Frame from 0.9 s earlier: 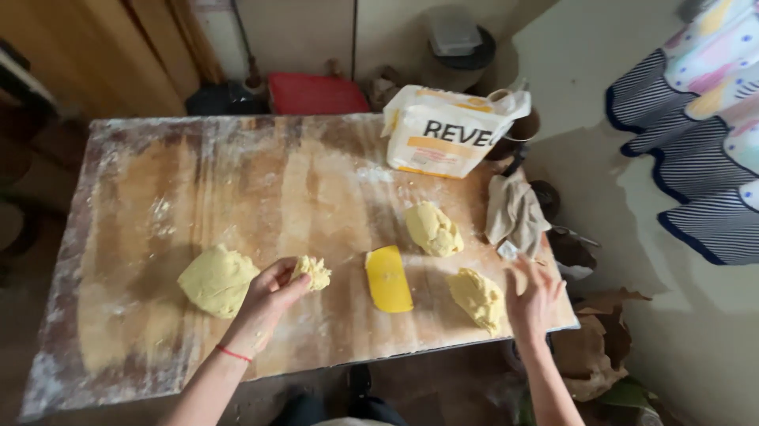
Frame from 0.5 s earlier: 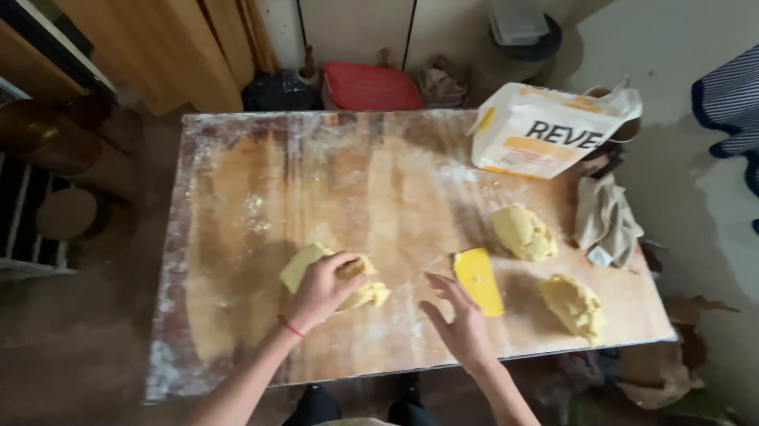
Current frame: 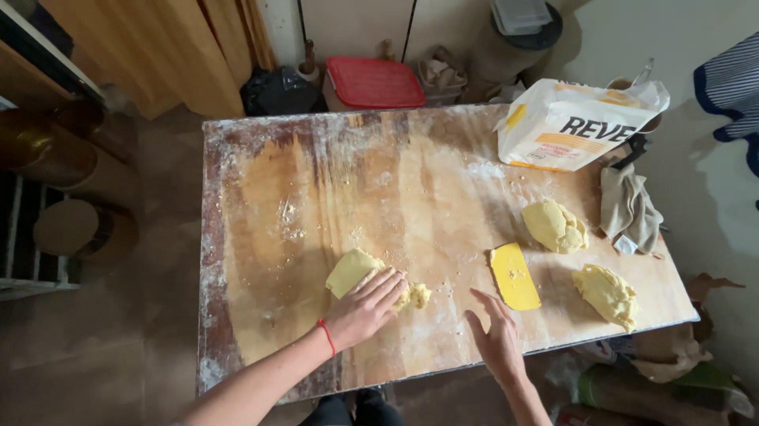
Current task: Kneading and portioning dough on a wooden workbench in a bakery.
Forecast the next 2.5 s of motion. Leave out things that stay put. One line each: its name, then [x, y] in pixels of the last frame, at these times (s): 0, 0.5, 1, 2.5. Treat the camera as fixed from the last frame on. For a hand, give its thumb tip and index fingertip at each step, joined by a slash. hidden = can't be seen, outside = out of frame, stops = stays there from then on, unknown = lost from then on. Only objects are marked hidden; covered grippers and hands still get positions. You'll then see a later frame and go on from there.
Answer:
large lump of yellow dough: [362, 279] [384, 283] [423, 282] [429, 255]
yellow plastic dough scraper: [515, 276] [506, 269] [478, 274] [412, 277]
left hand: [396, 315]/[403, 280] [352, 317]/[392, 249] [419, 317]/[409, 261] [417, 304]/[398, 252]
right hand: [470, 310]/[476, 288] [501, 277]/[535, 260] [488, 270]/[498, 265] [417, 283]/[427, 267]

